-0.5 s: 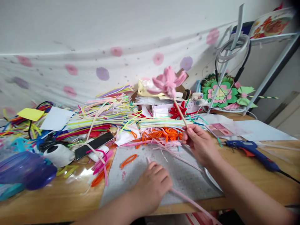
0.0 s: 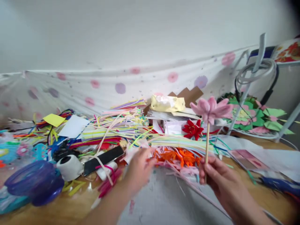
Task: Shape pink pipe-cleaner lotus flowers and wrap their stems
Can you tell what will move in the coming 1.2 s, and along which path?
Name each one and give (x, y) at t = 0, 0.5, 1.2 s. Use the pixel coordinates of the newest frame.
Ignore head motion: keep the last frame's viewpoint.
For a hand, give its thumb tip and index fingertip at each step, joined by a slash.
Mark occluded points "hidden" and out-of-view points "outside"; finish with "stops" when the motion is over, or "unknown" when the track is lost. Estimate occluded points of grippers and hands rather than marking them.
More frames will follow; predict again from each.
pink pipe-cleaner lotus on a wooden stick: (210, 111) (140, 137) (140, 131)
left hand: (154, 158)/(156, 148) (152, 157)/(155, 161) (147, 152)/(149, 158)

